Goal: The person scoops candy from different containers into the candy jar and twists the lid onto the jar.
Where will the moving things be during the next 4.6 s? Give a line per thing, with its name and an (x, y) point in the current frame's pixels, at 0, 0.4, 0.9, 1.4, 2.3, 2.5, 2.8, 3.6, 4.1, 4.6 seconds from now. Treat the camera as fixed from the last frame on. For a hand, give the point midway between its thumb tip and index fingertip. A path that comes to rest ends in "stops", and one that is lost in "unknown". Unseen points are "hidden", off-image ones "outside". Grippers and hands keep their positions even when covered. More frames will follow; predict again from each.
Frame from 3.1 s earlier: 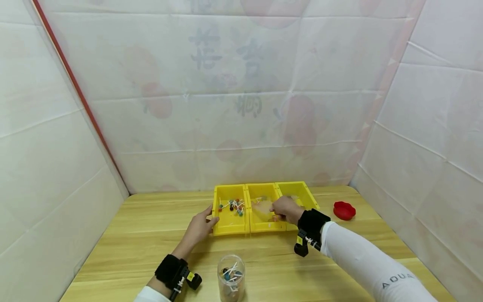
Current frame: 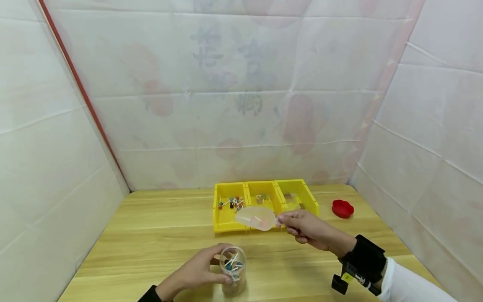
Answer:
translucent plastic scoop: (257, 218) (257, 236) (260, 239) (264, 220) (270, 209) stops
right hand: (283, 225) (284, 238) (284, 237) (285, 224) (280, 217) (278, 219) (275, 219) (292, 224) (314, 214) (331, 205)

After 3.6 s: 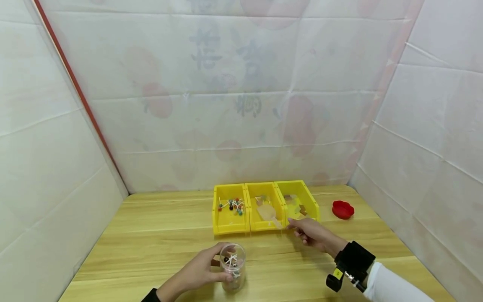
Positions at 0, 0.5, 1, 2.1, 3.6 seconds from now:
red jar lid: (343, 210) (343, 210) (336, 206) (341, 207) (321, 200)
right hand: (292, 226) (314, 215) (331, 206) (349, 207) (324, 200)

